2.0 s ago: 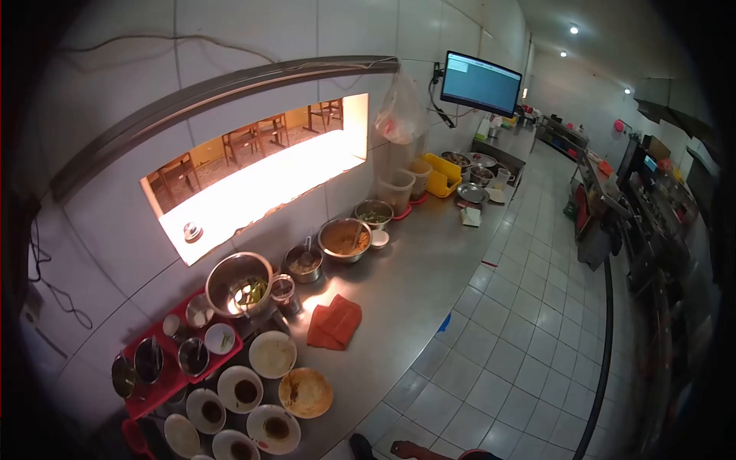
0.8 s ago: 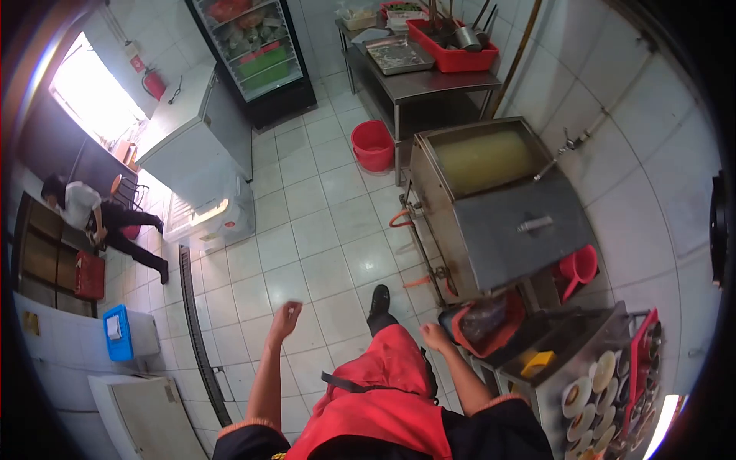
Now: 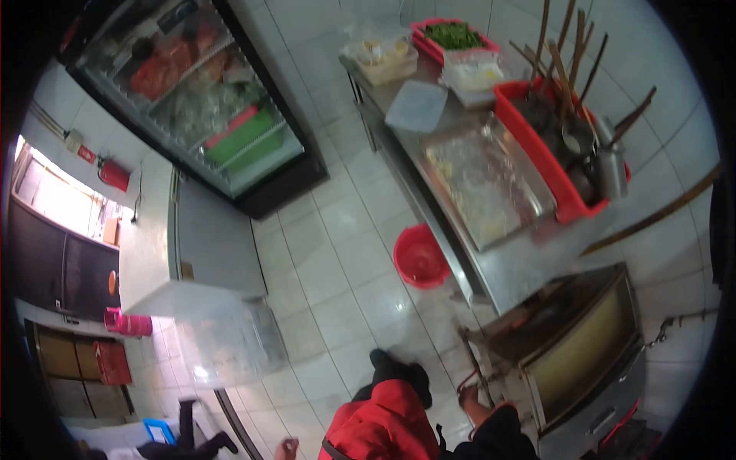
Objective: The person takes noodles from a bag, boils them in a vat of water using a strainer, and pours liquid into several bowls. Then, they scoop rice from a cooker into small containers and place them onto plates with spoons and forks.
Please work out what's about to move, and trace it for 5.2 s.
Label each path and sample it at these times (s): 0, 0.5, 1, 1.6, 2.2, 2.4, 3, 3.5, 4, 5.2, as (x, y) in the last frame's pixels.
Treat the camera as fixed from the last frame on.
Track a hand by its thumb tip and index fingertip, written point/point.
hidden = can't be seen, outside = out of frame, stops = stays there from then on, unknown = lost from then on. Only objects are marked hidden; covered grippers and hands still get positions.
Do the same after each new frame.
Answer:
clear plastic bag of noodles: (376, 51) (376, 51) (392, 62) (388, 22) (379, 12) (365, 1) (395, 16) (432, 88) (448, 119) (437, 106)
left hand: (296, 435)/(297, 437) (315, 141)/(317, 139) (392, 64)/(389, 62) (390, 7)/(391, 12) (380, 17)/(391, 20) (377, 4)/(386, 3) (395, 22)/(406, 27) (441, 94)/(446, 109) (455, 132)/(452, 152) (451, 122)/(451, 144)
right hand: (457, 404)/(460, 394) (414, 292)/(420, 298) (373, 197)/(374, 206) (391, 62)/(400, 64) (361, 11)/(379, 7) (337, 7)/outside (373, 17)/(393, 23) (440, 93)/(439, 100) (468, 117)/(466, 124) (461, 116)/(445, 122)

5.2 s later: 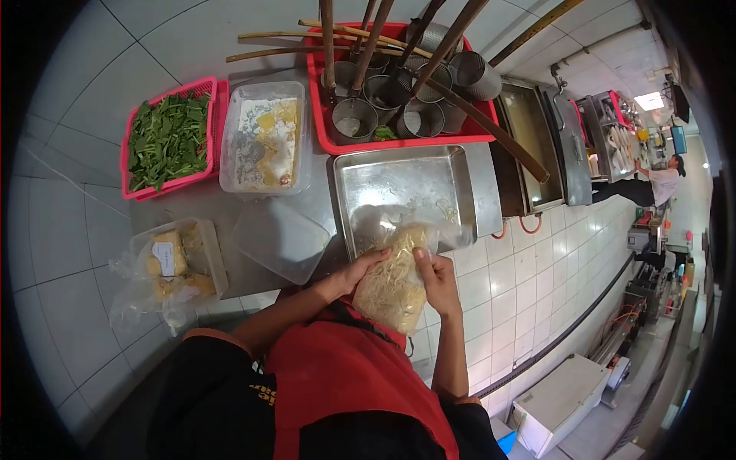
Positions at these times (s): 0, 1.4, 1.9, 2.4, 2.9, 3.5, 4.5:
clear plastic bag of noodles: (394, 278) (349, 268) (339, 276) (324, 260) (319, 254) (314, 254) (316, 263)
portion of yellow noodles: hidden (349, 271) (339, 270) (323, 258) (320, 249) (319, 249) (408, 212)
left hand: (388, 250)/(402, 253) (357, 291)/(338, 226) (341, 293)/(332, 227) (333, 279)/(330, 240) (316, 273)/(320, 237) (312, 284)/(326, 253) (312, 263)/(312, 248)
right hand: (417, 254)/(419, 275) (367, 279)/(370, 256) (360, 281)/(358, 260) (340, 261)/(342, 246) (337, 257)/(334, 235) (333, 248)/(334, 233) (413, 209)/(423, 202)

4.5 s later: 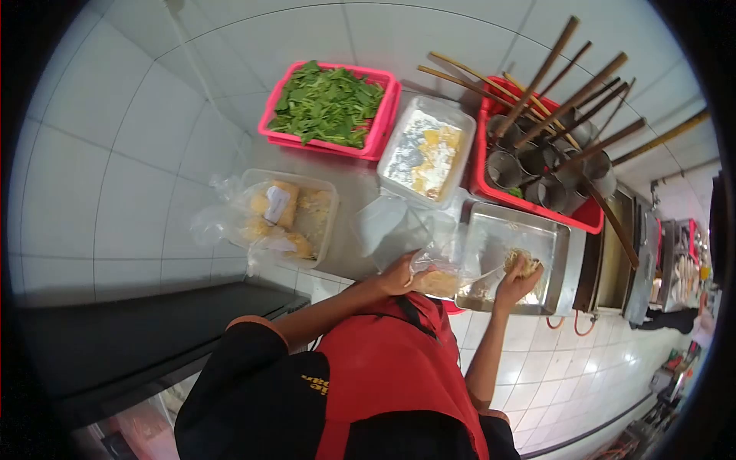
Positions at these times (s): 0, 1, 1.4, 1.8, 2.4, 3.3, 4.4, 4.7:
clear plastic bag of noodles: (437, 274) (264, 209) stops
portion of yellow noodles: (520, 264) (509, 259) (517, 263) (522, 259) (516, 258) (487, 263) (601, 410) (636, 382)
wooden-handled noodle strainer: (504, 168) (504, 168) (504, 168) (507, 165) (458, 189) (423, 243) (575, 385) (599, 364)
left hand: (431, 273)/(437, 261) (266, 182)/(240, 181) (544, 143)/(546, 123) (561, 125)/(558, 123) (344, 263)/(424, 145) (268, 292)/(370, 219) (618, 412)/(621, 390) (635, 380)/(636, 366)
right hand: (526, 263)/(534, 261) (511, 261)/(536, 247) (514, 263)/(548, 257) (520, 268)/(548, 258) (514, 263)/(543, 252) (483, 281)/(494, 249) (602, 399)/(601, 384) (621, 380)/(619, 368)

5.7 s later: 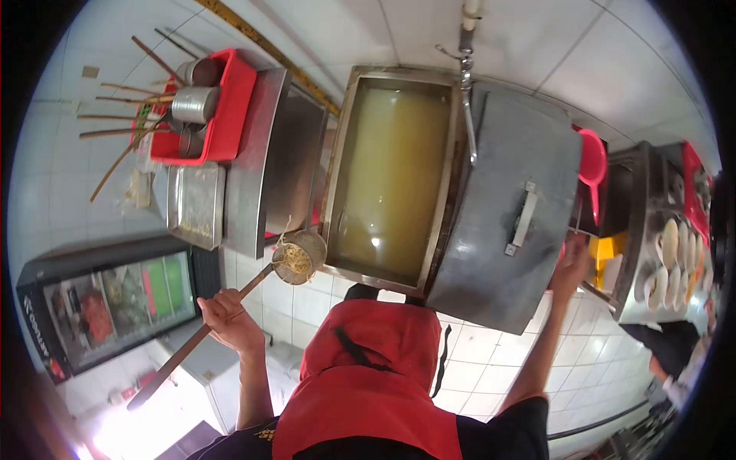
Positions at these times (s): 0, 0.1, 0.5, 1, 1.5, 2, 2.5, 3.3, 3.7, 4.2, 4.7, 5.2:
portion of yellow noodles: (296, 261) (297, 276) (330, 283) (362, 184) (342, 203) (334, 209) (338, 211) (349, 214) (354, 215) (361, 214) (374, 203) hidden
wooden-handled noodle strainer: (298, 258) (298, 274) (330, 285) (366, 180) stops
thin metal stirring utensil: hidden hidden (581, 214) (612, 242) (377, 189) (373, 184) (378, 181) (384, 199) (387, 206) (486, 227) (585, 231) (586, 220)
left hand: (199, 301)/(220, 318) (199, 316)/(222, 332) (219, 322)/(244, 333) (314, 160)/(326, 175) (302, 129)/(307, 154) (308, 135)/(310, 158) (305, 139)/(308, 162) (302, 140)/(306, 163) (304, 140)/(308, 161) (302, 139)/(308, 162) (304, 149)/(299, 148) (321, 315)/(307, 308)
right hand: (567, 246)/(573, 239) (579, 224)/(585, 214) (580, 219)/(575, 212) (636, 273)/(614, 271) (383, 184)/(379, 189) (373, 180)/(372, 192) (388, 182)/(385, 196) (396, 205)/(388, 218) (392, 216)/(387, 226) (532, 272)/(507, 272) (593, 249)/(590, 245) (541, 343)/(548, 340)

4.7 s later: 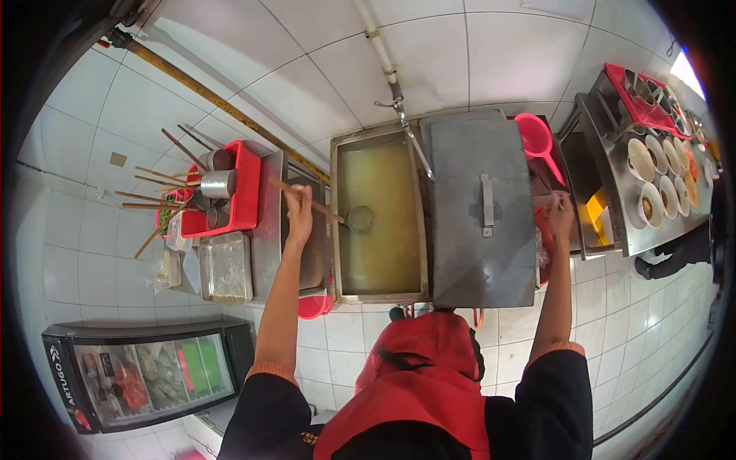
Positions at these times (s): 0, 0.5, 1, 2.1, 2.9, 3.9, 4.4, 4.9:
cream ceramic bowl: (641, 159) (641, 159) (641, 159) (641, 159) (647, 161) (678, 136) (675, 137) (677, 158)
metal sauce spoon: hidden hidden hidden (657, 98) (657, 98) (676, 111) (672, 104) hidden
left hand: (304, 190)/(301, 193) (350, 350)/(336, 346) (406, 380)/(407, 384) (613, 256)/(611, 255) (643, 177)/(634, 162) (679, 154)/(669, 142) (677, 156)/(665, 145) (680, 176)/(663, 168)
right hand: (555, 196)/(551, 195) (559, 308)/(566, 304) (515, 426)/(510, 429) (620, 362)/(618, 365) (695, 126)/(694, 123) (686, 109)/(684, 106) (684, 114)/(683, 107) (658, 90)/(655, 86)

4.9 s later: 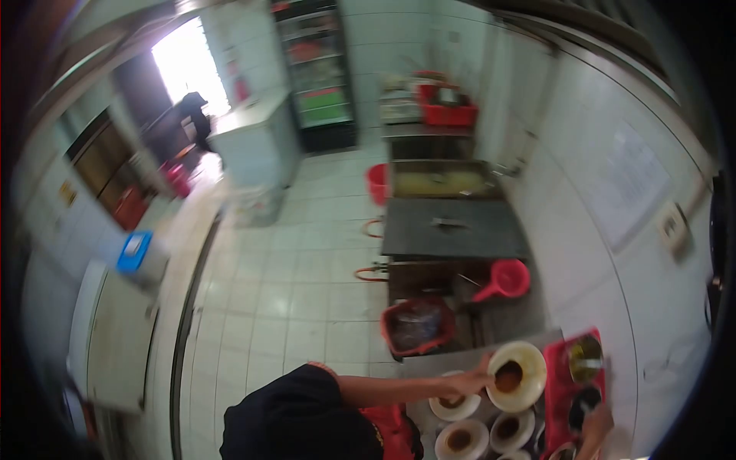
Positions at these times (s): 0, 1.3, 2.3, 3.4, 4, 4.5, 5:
cream ceramic bowl: (515, 376) (479, 353) (549, 371) (515, 427) (525, 451) (533, 449) (524, 454)
small metal oil ladle: (589, 363) hidden (580, 370) (586, 387) (586, 387) (586, 387) hidden
left hand: (494, 382)/(499, 356) (458, 362)/(463, 335) (526, 374)/(533, 358) (490, 419)/(511, 409) (505, 443)/(523, 434) (511, 444)/(528, 431) (498, 448)/(520, 436)
right hand: (591, 413)/(595, 409) (591, 368)/(595, 362) (577, 402)/(584, 396) outside outside outside (583, 450)/(598, 456)

